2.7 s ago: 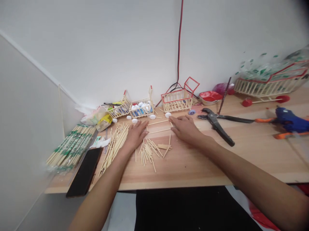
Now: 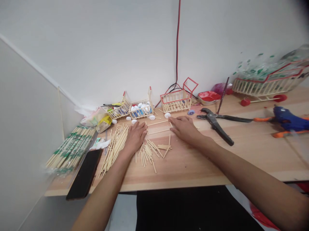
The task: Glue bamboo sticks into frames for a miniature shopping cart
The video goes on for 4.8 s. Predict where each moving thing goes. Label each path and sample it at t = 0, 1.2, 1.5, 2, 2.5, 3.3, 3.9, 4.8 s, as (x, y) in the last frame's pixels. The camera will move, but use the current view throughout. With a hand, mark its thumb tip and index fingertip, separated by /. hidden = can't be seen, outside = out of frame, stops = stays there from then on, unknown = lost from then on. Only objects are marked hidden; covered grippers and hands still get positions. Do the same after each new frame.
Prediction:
rectangular bamboo stick frame: (158, 128) (159, 127) (158, 127) (158, 127) (156, 126) (165, 122) (164, 124) (165, 125)
left hand: (146, 131)/(148, 126) (146, 130)/(146, 123) (150, 134)/(151, 132) (146, 130)/(148, 131) (142, 125)/(143, 129) (152, 120)/(152, 120) (151, 122)/(151, 123) (151, 122)/(152, 125)
right hand: (172, 128)/(169, 120) (172, 125)/(170, 119) (172, 126)/(171, 125) (172, 126)/(171, 129) (170, 125)/(171, 127) (182, 110)/(181, 119) (179, 113)/(180, 122) (179, 113)/(177, 121)

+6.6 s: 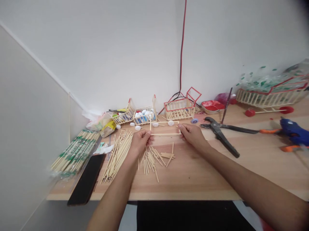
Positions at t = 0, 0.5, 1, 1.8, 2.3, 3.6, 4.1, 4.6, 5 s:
rectangular bamboo stick frame: (165, 128) (160, 133) stops
bamboo stick: hidden hidden hidden hidden hidden (157, 136) (150, 137) (149, 135) (164, 140)
left hand: (152, 131)/(152, 138) (146, 134)/(146, 131) (149, 140)/(148, 140) (147, 138)/(149, 136) (146, 135)/(148, 135) (159, 131)/(161, 134) (153, 128)/(154, 127) (154, 131)/(156, 129) (170, 138)/(172, 132)
right hand: (179, 124)/(181, 134) (176, 129)/(175, 134) (178, 129)/(173, 126) (191, 120)/(188, 121) (195, 134)/(195, 133) (177, 135)/(174, 135) (198, 132)/(197, 134) unknown

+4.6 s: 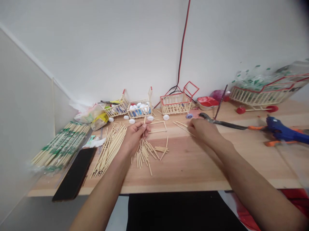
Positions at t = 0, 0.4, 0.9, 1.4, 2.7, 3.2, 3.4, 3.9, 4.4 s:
bamboo stick: (144, 128) (159, 133) (162, 135) (162, 135) (156, 132) (159, 134) (158, 133) (154, 133) (156, 134)
bamboo stick: hidden (175, 131) (173, 134) (172, 135) (178, 140) stops
blue hot glue gun: (282, 130) (282, 130) (282, 130) (282, 130) (286, 130) (247, 126) (231, 124) (190, 120) (191, 125)
left hand: (149, 124)/(151, 123) (166, 132)/(168, 127) (169, 133)/(171, 130) (168, 133)/(171, 131) (164, 130)/(161, 129) (165, 131)/(164, 133) (164, 129)/(164, 133) (159, 128)/(160, 131) (162, 131)/(162, 133)

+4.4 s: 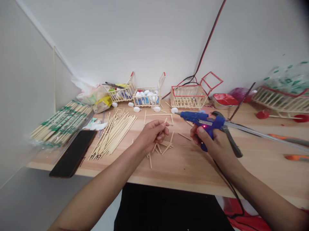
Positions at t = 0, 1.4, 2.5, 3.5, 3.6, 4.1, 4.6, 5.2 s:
bamboo stick: (162, 126) (151, 117) (145, 113) (161, 123) stops
blue hot glue gun: (203, 122) (208, 121) (215, 119) (204, 124) (203, 124) (201, 124) stops
left hand: (169, 124)/(169, 126) (157, 112)/(155, 114) (152, 109)/(150, 110) (169, 120)/(167, 122) stops
right hand: (197, 128)/(193, 135) (201, 128)/(193, 137) (205, 124)/(197, 135) (196, 132)/(190, 141) (196, 132)/(190, 141) (193, 131)/(189, 141) (191, 132)/(189, 143) (190, 132)/(193, 145)

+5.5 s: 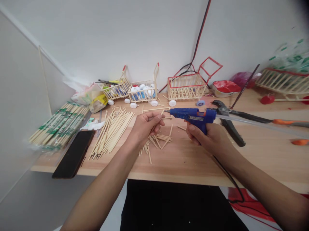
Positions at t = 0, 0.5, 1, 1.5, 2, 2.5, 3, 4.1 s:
bamboo stick: (159, 117) (160, 118) (160, 117) (160, 121) (168, 125) (160, 119) (149, 112) (149, 113)
bamboo stick: (182, 129) (182, 129) (182, 129) (182, 129) (182, 129) (184, 125) (164, 109) (163, 111)
blue hot glue gun: (195, 116) (195, 116) (196, 115) (217, 104) (231, 99) (244, 95) (212, 109) (208, 111)
left hand: (166, 115)/(165, 118) (166, 115)/(165, 118) (166, 115)/(165, 118) (165, 119)/(165, 122) (171, 122)/(170, 126) (178, 125)/(181, 127) (169, 112)/(165, 111) (168, 112)/(166, 111)
right hand: (187, 125)/(194, 139) (187, 125)/(196, 139) (189, 124)/(194, 137) (213, 110)/(199, 118) (227, 103)/(213, 113) (239, 98)/(221, 113) (211, 116)/(200, 129) (204, 119)/(203, 139)

